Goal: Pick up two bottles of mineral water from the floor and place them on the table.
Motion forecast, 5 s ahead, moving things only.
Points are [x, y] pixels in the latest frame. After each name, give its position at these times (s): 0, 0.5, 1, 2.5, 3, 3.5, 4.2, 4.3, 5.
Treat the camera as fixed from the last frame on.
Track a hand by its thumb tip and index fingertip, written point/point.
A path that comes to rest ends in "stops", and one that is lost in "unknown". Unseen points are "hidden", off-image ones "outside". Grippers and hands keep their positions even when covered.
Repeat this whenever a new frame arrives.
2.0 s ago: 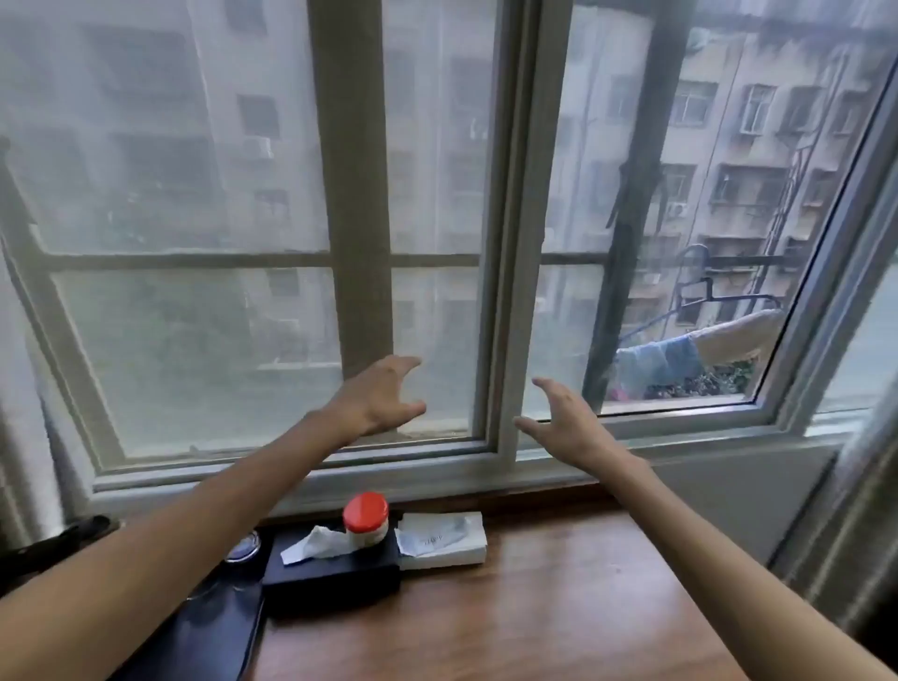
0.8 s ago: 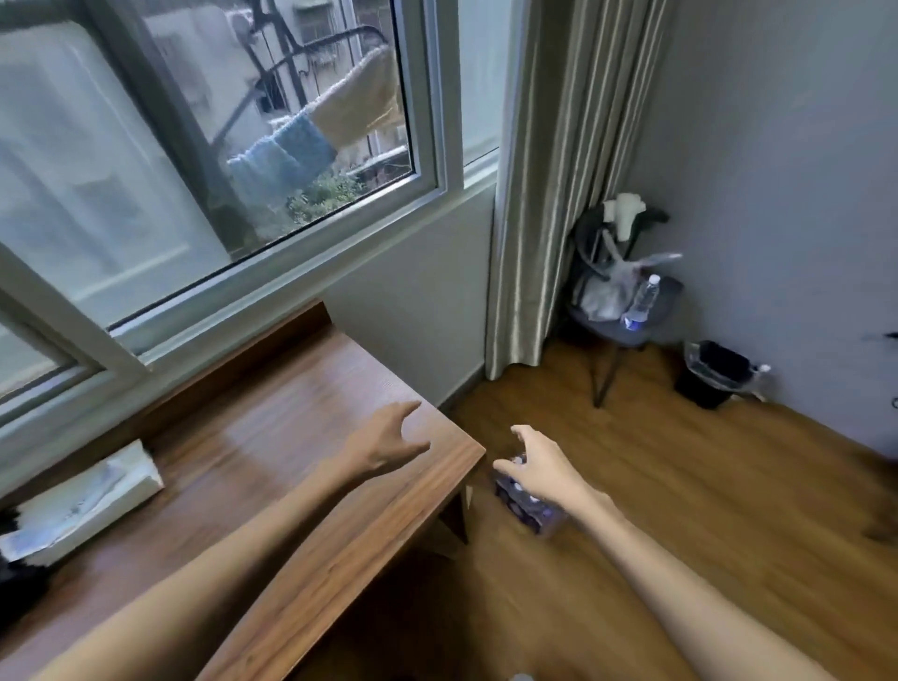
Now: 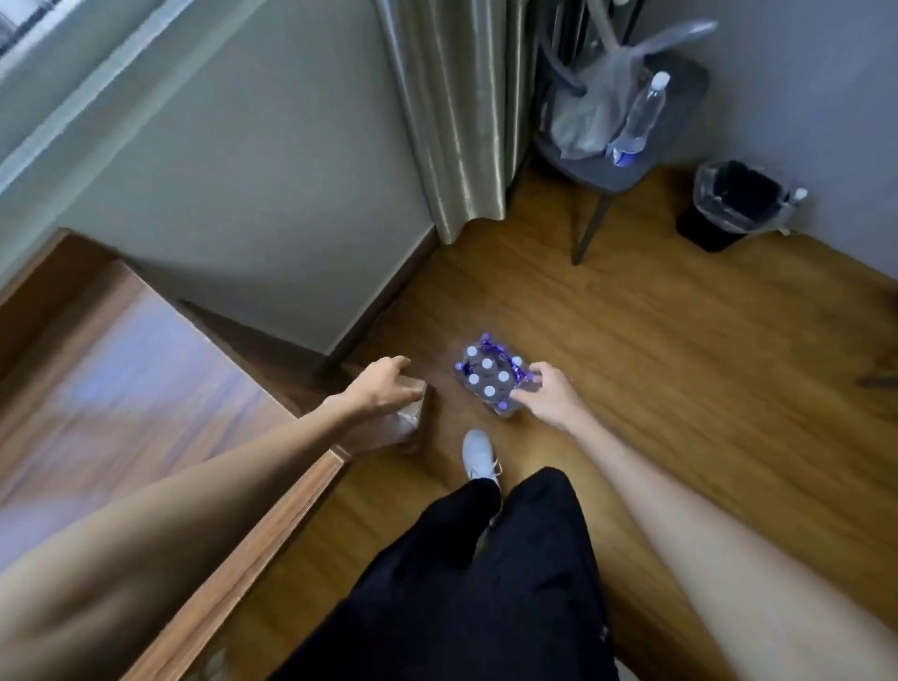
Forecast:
clear water bottle with white cap and blue label: [473, 381] [473, 381] [473, 381] [487, 338] [371, 536] outside outside outside outside
clear water bottle with white cap and blue label: [502, 378] [502, 378] [502, 378] [516, 337] [389, 473] outside outside outside outside
left hand: [421, 390]/[406, 361] [477, 360]/[465, 354] [486, 381]/[479, 380] [500, 336]/[479, 344] [373, 479]/[342, 525] outside outside outside outside
right hand: [512, 394]/[526, 374] [520, 364]/[525, 357] [503, 380]/[507, 370] [515, 333]/[529, 317] unknown

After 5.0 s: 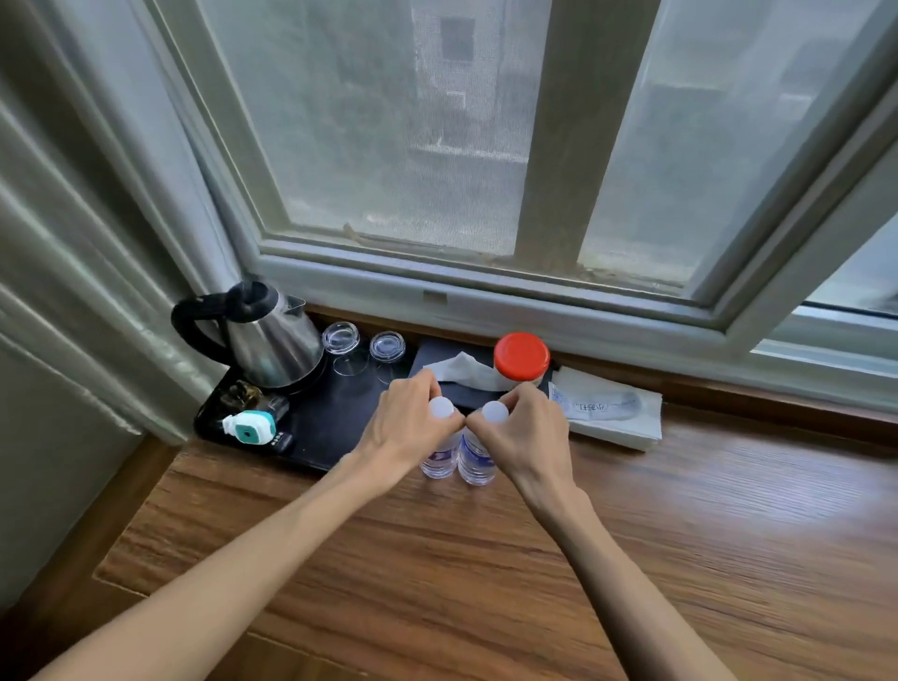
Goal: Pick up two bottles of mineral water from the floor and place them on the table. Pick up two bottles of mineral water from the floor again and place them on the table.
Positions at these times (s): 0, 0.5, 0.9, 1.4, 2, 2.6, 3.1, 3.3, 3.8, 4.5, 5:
clear water bottle with white cap and blue label: [439, 445] [436, 427] [436, 424] [434, 421] [431, 413] stops
left hand: [457, 410]/[435, 405] [444, 394]/[427, 380] [444, 394]/[424, 381] [450, 386]/[437, 358] [746, 587]/[738, 519] outside outside outside outside outside outside
right hand: [471, 411]/[500, 416] [456, 397]/[488, 396] [459, 400]/[485, 397] [470, 410]/[504, 390] [794, 615]/[822, 584] outside outside outside outside outside outside

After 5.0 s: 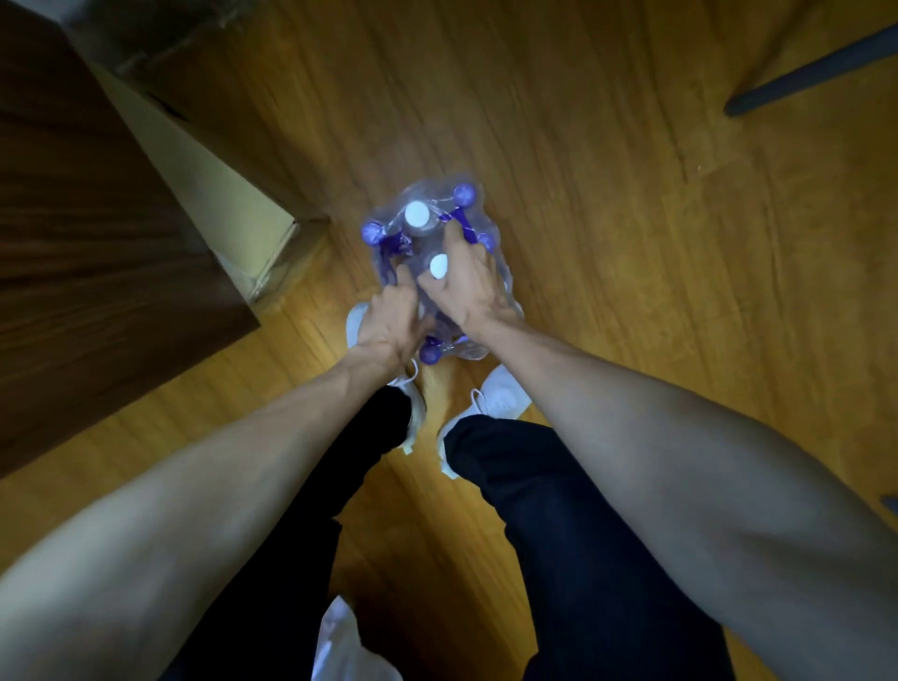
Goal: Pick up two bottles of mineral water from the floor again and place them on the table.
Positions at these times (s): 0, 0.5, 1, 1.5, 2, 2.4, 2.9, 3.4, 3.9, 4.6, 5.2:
clear water bottle with white cap and blue label: [406, 305] [360, 531] hidden hidden hidden hidden hidden hidden hidden hidden hidden
clear water bottle with white cap and blue label: [441, 268] [486, 460] hidden hidden hidden hidden hidden hidden hidden hidden hidden
left hand: [430, 310]/[405, 282] [430, 512]/[324, 498] unknown
right hand: [425, 266]/[448, 237] [448, 491]/[516, 416] unknown

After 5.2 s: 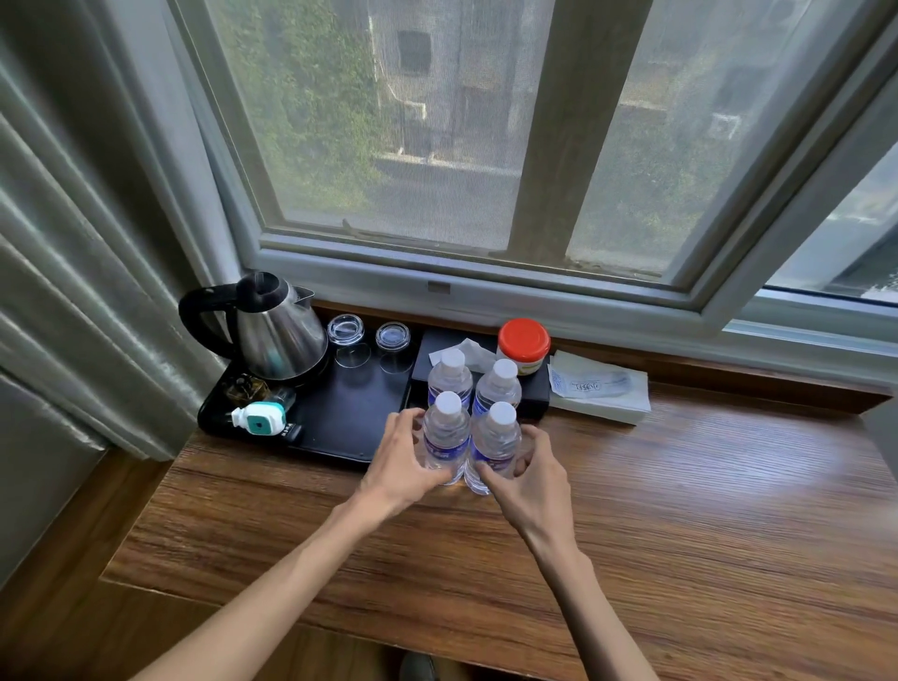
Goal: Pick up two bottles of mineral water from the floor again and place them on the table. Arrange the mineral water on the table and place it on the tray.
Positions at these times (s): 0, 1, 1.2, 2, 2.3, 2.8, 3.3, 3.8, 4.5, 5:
clear water bottle with white cap and blue label: [450, 381] [450, 381] [450, 381] [450, 381] [450, 381] [450, 381] [447, 397] [449, 394] [329, 385] [328, 377]
clear water bottle with white cap and blue label: [498, 388] [498, 388] [498, 388] [498, 388] [498, 388] [498, 388] [498, 388] [489, 406] [372, 387] [369, 381]
clear water bottle with white cap and blue label: [445, 438] [388, 423] [343, 392] [344, 345] [344, 342] stops
clear water bottle with white cap and blue label: [492, 447] [440, 433] [389, 401] [381, 351] [382, 348] stops
left hand: [461, 469]/[430, 414] [412, 453]/[388, 418] [364, 423]/[345, 390] [356, 372]/[338, 355] [357, 370]/[336, 352] [355, 419]/[329, 390] [464, 438]/[438, 399] [467, 421]/[447, 400] [340, 417]/[327, 389] [346, 399]/[322, 382]
right hand: [476, 460]/[518, 426] [411, 457]/[438, 428] [367, 422]/[384, 397] [356, 369]/[379, 354] [358, 366]/[383, 350] [370, 395]/[392, 375] [473, 437]/[496, 436] [469, 424]/[491, 410] [347, 407]/[377, 388] [344, 391]/[377, 383]

